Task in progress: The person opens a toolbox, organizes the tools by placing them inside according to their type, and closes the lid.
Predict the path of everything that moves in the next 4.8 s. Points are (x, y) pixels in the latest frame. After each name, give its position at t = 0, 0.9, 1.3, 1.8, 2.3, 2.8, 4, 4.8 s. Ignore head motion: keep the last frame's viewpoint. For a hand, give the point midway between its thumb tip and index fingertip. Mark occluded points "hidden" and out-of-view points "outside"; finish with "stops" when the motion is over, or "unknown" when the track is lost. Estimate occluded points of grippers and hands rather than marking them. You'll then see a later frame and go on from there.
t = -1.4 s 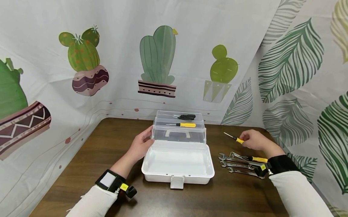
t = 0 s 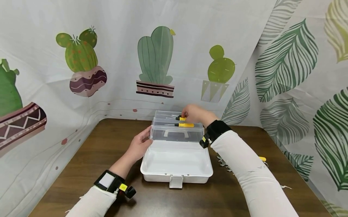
yellow-handled screwdriver: (261, 159) (261, 159) (261, 159) (261, 159) (261, 159) (261, 159) (261, 159) (250, 155)
right hand: (183, 119) (183, 120) (184, 121) (180, 124) (180, 125) (182, 124) (246, 148) (249, 156)

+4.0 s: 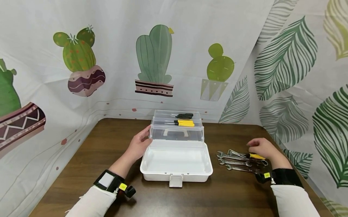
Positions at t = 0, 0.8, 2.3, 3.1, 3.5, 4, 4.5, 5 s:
yellow-handled screwdriver: (251, 156) (250, 154) (248, 147) (238, 143) (231, 141) (214, 132) (194, 119) (182, 122)
right hand: (245, 147) (249, 155) (247, 149) (236, 144) (228, 142) (212, 134) (194, 120) (182, 122)

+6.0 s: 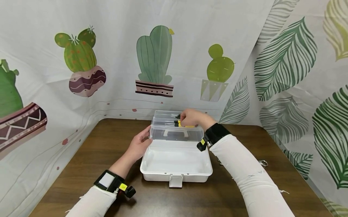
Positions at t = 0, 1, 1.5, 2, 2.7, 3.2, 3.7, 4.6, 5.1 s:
right hand: (180, 125) (183, 124) (193, 128) (222, 140) (233, 156) (234, 158) (233, 153) (236, 152) (236, 151)

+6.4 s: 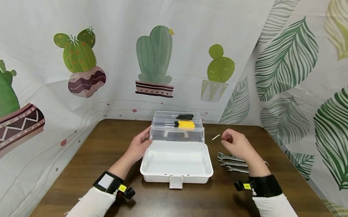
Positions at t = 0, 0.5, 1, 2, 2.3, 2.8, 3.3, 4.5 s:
L-shaped metal hex key: (221, 136) (205, 129) (184, 127) (171, 141) (170, 142) (171, 141) (178, 138) (178, 138)
right hand: (220, 140) (203, 131) (184, 128) (173, 141) (172, 140) (172, 140) (171, 143) (236, 148)

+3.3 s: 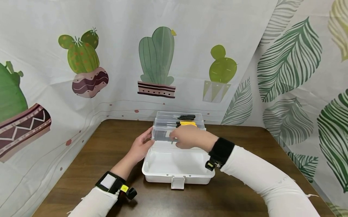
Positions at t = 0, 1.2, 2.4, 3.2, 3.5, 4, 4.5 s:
small L-shaped metal hex key: hidden (239, 152) (239, 150) (241, 151) (240, 150) (238, 142) (228, 135)
right hand: (173, 143) (238, 149) (239, 152) (240, 155) (239, 151) (235, 142) (225, 136)

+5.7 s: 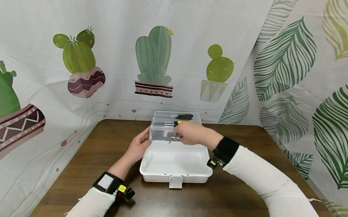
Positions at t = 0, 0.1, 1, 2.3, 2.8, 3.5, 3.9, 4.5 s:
small L-shaped metal hex key: (177, 135) (175, 137) (171, 142) (171, 140) (176, 137) stops
right hand: (176, 137) (174, 139) (171, 141) (171, 141) (185, 136) (230, 146) (235, 154) (236, 156)

